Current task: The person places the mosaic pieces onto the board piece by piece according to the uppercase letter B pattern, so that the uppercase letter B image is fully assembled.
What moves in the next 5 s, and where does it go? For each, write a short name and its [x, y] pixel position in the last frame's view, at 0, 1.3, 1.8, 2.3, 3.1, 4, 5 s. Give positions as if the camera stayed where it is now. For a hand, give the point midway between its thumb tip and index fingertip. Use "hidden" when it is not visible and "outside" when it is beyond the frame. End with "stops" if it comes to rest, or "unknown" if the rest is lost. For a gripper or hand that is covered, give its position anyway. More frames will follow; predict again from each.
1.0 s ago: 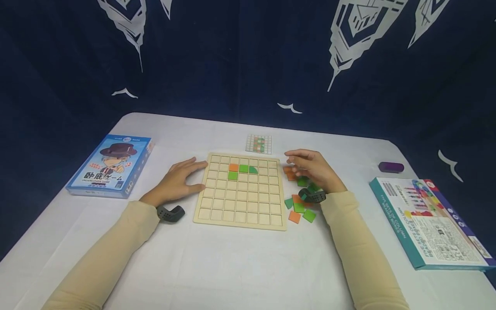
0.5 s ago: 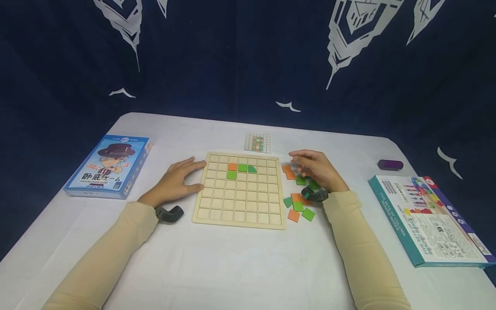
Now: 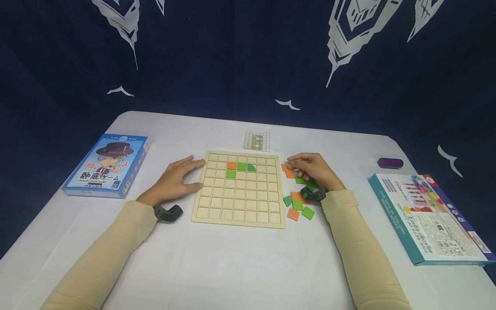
orange square tile: [286, 167] [286, 165] [286, 164] [286, 158] [265, 159] [237, 163] [231, 181]
right hand: [294, 162] [295, 166] [295, 166] [295, 161] [273, 161] [246, 166] [240, 182]

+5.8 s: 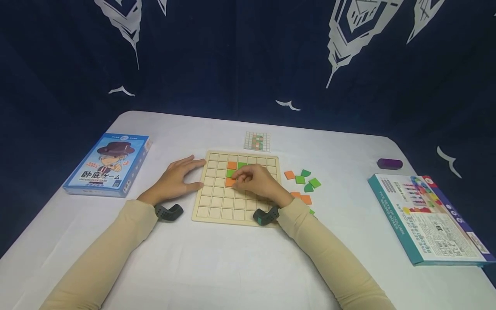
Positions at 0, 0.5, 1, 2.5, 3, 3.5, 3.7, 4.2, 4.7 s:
right hand: [239, 183] [247, 175] [275, 170] [312, 178] [310, 180] [310, 181] [309, 180] [310, 179] [302, 176]

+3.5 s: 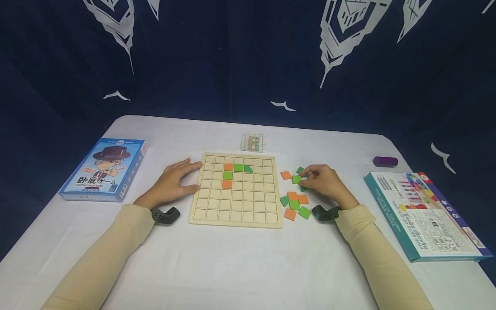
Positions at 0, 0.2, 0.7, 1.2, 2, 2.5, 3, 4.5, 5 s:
light green square tile: [296, 179] [297, 179] [298, 179] [292, 175] [259, 177] [245, 180] [237, 183] stops
right hand: [306, 181] [306, 180] [306, 179] [298, 176] [267, 176] [253, 178] [245, 182] [250, 178] [275, 165]

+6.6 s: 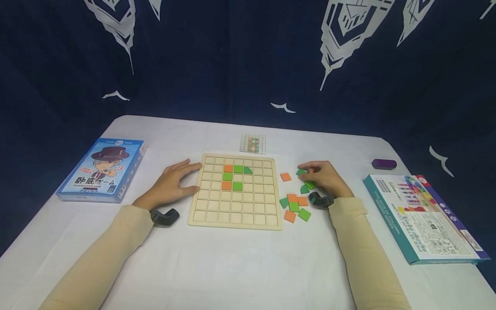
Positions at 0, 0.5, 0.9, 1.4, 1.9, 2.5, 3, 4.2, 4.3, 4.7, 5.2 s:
dark green quarter-circle tile: [301, 172] [303, 167] [301, 160] [278, 165] [267, 175] [252, 187] [247, 188] stops
right hand: [305, 173] [308, 168] [304, 162] [285, 166] [274, 175] [259, 185] [254, 188] [271, 172] [276, 169] [295, 166] [300, 169]

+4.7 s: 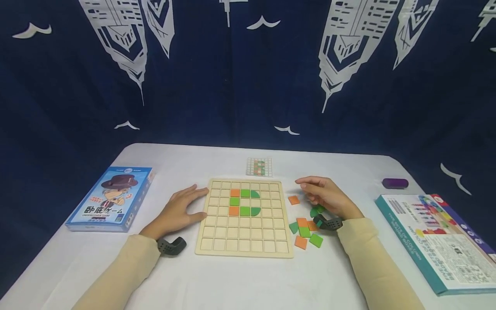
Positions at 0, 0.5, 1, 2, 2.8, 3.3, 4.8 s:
orange square tile: [294, 200] [294, 200] [294, 200] [292, 195] [282, 191] [270, 190] [255, 200]
right hand: [301, 185] [307, 189] [303, 194] [302, 196] [291, 192] [278, 192] [263, 201]

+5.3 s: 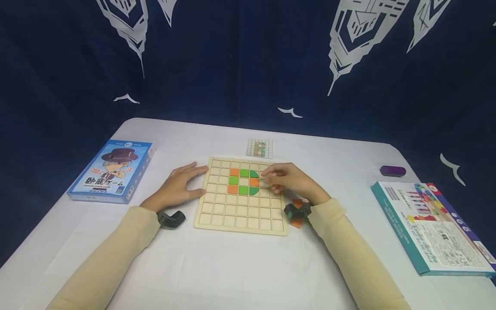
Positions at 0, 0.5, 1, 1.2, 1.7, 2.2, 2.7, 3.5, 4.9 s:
light green square tile: [318, 190] [318, 190] [318, 190] [318, 190] [318, 190] [318, 190] [317, 187] [309, 180] [251, 193]
right hand: [269, 179] [300, 179] [320, 181] [323, 182] [328, 185] [327, 191] [327, 190] [318, 183] [260, 197]

